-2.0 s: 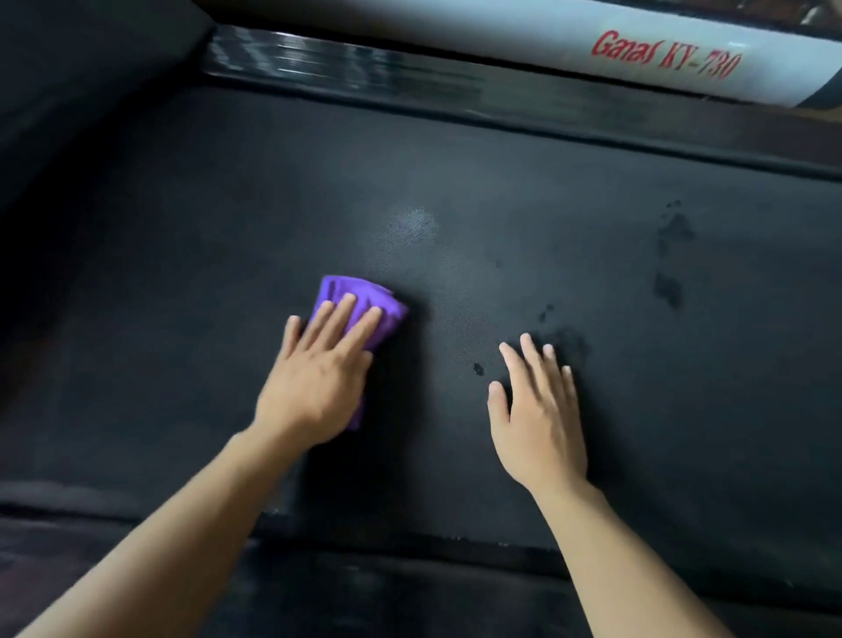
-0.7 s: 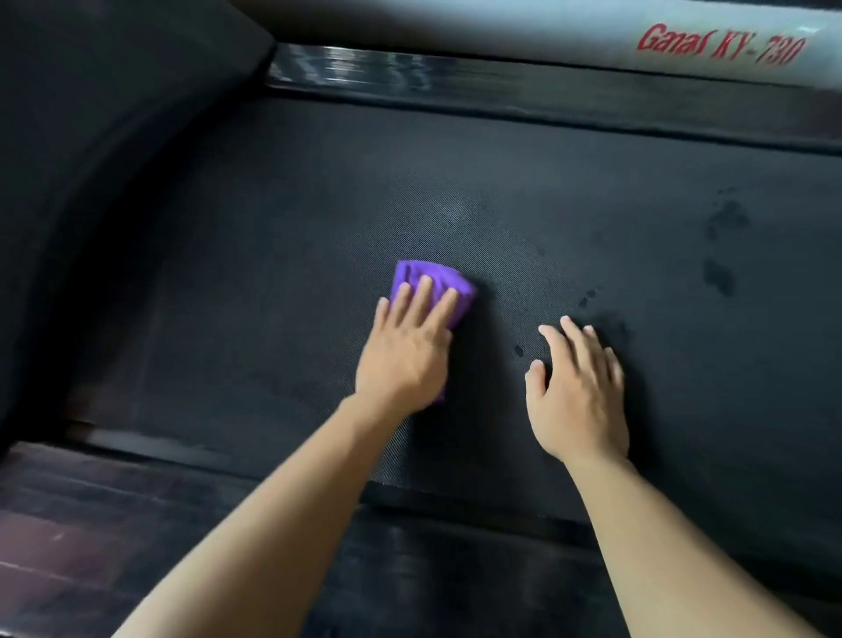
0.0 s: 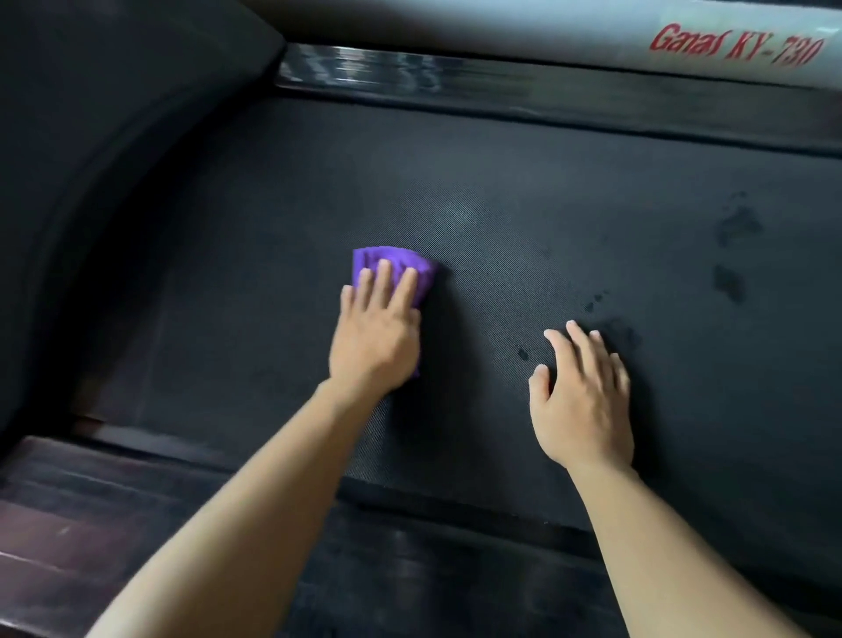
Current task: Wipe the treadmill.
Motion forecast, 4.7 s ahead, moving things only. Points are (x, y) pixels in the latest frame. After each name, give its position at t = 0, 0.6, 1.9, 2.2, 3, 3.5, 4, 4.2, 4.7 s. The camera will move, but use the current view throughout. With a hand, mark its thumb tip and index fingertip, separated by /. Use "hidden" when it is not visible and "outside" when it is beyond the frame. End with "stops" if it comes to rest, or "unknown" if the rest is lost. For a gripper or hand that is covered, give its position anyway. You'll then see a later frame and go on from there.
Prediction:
purple cleaning cloth: (391, 285) (288, 307) (467, 381) (339, 319) (335, 320) (447, 384) (452, 324) (557, 383) (469, 309)
left hand: (408, 313)/(403, 275) (306, 332)/(300, 290) (469, 425)/(482, 374) (349, 346)/(350, 304) (350, 345)/(348, 304) (452, 430)/(460, 377) (475, 355)/(470, 310) (569, 424)/(581, 373) (490, 338)/(485, 296)
right hand: (546, 369)/(556, 336) (545, 370)/(556, 336) (545, 371)/(556, 337) (546, 371)/(555, 337) (546, 369)/(555, 334) (547, 370)/(556, 336) (646, 411)/(671, 366) (675, 429)/(698, 389) (681, 432)/(699, 391)

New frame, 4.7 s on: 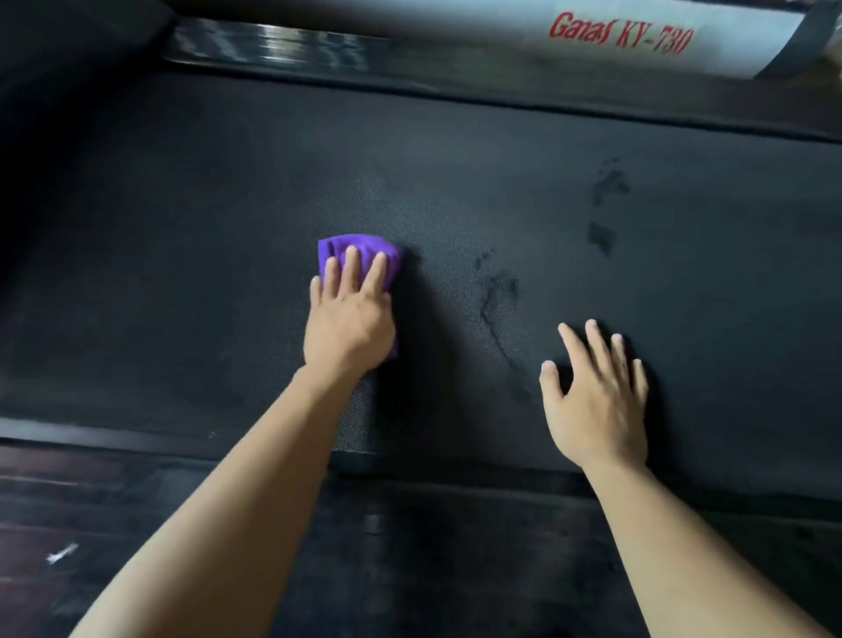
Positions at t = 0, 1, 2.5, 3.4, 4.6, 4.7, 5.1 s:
purple cleaning cloth: (359, 271) (460, 289) (444, 247) (508, 267) (361, 321) (348, 286) (488, 323)
left hand: (382, 297)/(376, 258) (475, 319)/(477, 276) (463, 273)/(460, 235) (525, 295)/(524, 256) (381, 351)/(374, 308) (369, 313)/(360, 272) (502, 358)/(503, 308)

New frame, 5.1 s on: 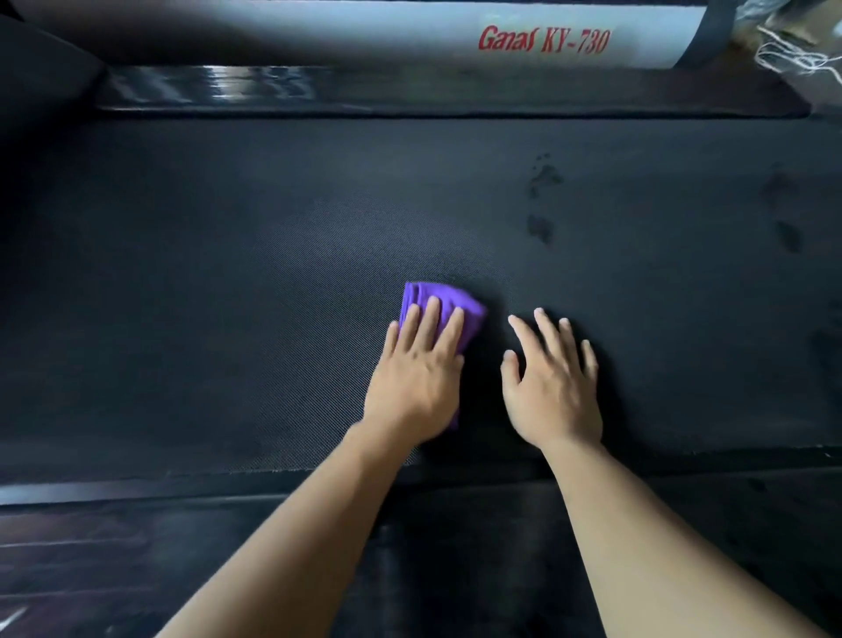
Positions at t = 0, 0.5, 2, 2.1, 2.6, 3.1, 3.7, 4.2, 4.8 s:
purple cleaning cloth: (438, 325) (246, 327) (388, 333) (369, 298) (413, 358) (454, 351) (590, 359) (507, 264) (485, 304)
left hand: (455, 356)/(452, 309) (271, 349)/(258, 306) (396, 361)/(402, 313) (387, 323)/(385, 279) (421, 396)/(428, 342) (469, 379)/(468, 329) (603, 392)/(611, 342) (528, 287)/(525, 251) (502, 328)/(498, 287)
right hand: (513, 358)/(519, 322) (512, 356)/(518, 320) (513, 354)/(518, 319) (513, 354)/(518, 319) (514, 354)/(517, 320) (525, 354)/(517, 326) (679, 436)/(684, 395) stops

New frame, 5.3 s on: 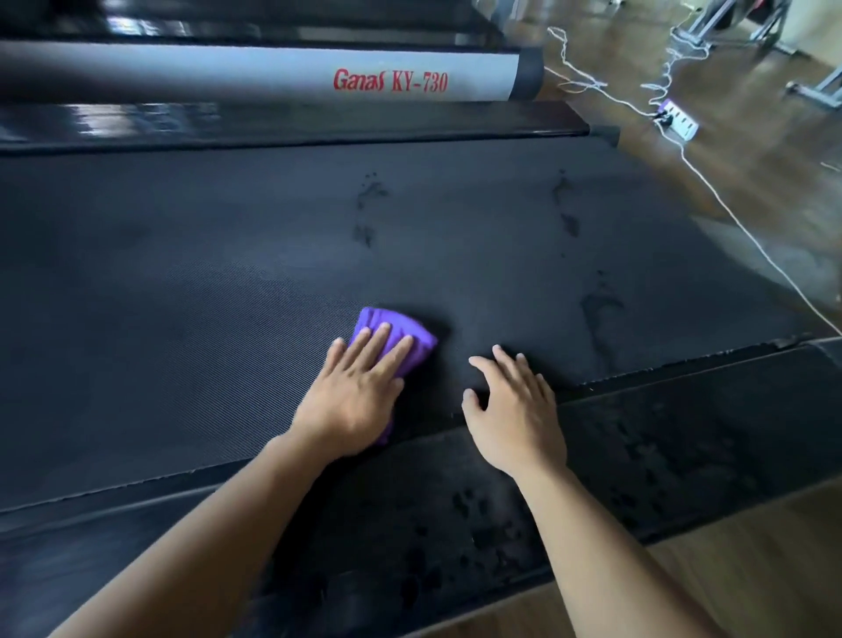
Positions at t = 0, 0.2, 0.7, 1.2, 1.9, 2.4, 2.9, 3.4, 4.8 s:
purple cleaning cloth: (391, 350) (301, 321) (443, 303) (357, 270) (326, 305) (344, 339) (396, 286) (283, 279) (275, 328)
left hand: (399, 379)/(403, 333) (318, 340)/(310, 302) (457, 327)/(452, 290) (379, 285)/(365, 255) (352, 319)/(334, 286) (360, 363)/(352, 321) (410, 309)/(405, 273) (309, 295)/(295, 266) (297, 347)/(284, 314)
right hand: (470, 390)/(473, 356) (468, 386)/(472, 359) (497, 328)/(503, 296) stops

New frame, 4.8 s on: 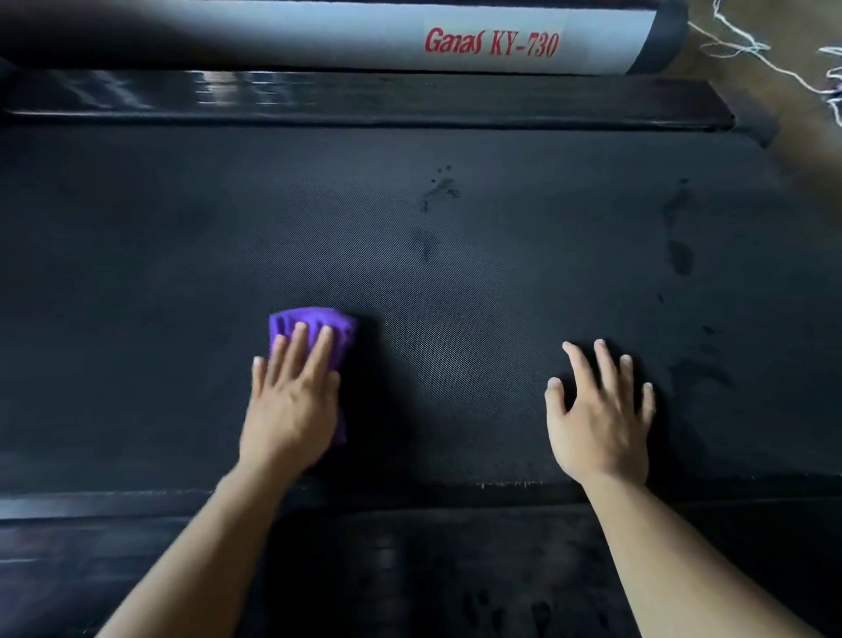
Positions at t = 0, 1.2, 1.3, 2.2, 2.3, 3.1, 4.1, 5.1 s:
purple cleaning cloth: (311, 349) (199, 312) (196, 303) (285, 269) (229, 258) (234, 259) (233, 213) (266, 284)
left hand: (329, 374)/(322, 332) (225, 330)/(212, 292) (222, 320)/(210, 284) (281, 294)/(299, 255) (228, 280)/(239, 244) (232, 281)/(245, 246) (250, 227)/(247, 198) (254, 310)/(279, 273)
right hand: (556, 385)/(573, 350) (454, 360)/(464, 332) (414, 345)/(425, 315) (376, 312)/(392, 280) stops

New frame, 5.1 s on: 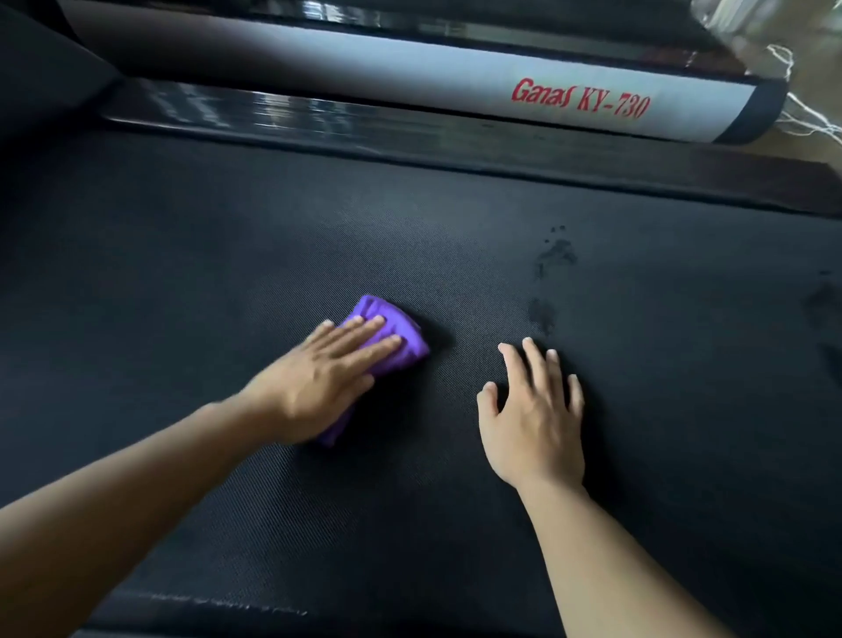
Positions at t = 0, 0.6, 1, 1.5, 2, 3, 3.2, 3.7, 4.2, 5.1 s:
purple cleaning cloth: (380, 345) (396, 344) (344, 274) (303, 289) (411, 327) (380, 230) (426, 208) (417, 251) (511, 208) (595, 268)
left hand: (368, 377)/(392, 332) (390, 379)/(411, 334) (360, 295)/(359, 258) (306, 310)/(313, 271) (419, 351)/(430, 308) (398, 246)/(391, 214) (442, 221)/(438, 193) (420, 268)/(425, 237) (521, 225)/(526, 196) (585, 283)/(612, 265)
right hand: (492, 388)/(508, 349) (494, 388)/(508, 350) (493, 388)/(508, 349) (494, 387)/(508, 348) (493, 388)/(508, 349) (571, 361)/(591, 330) stops

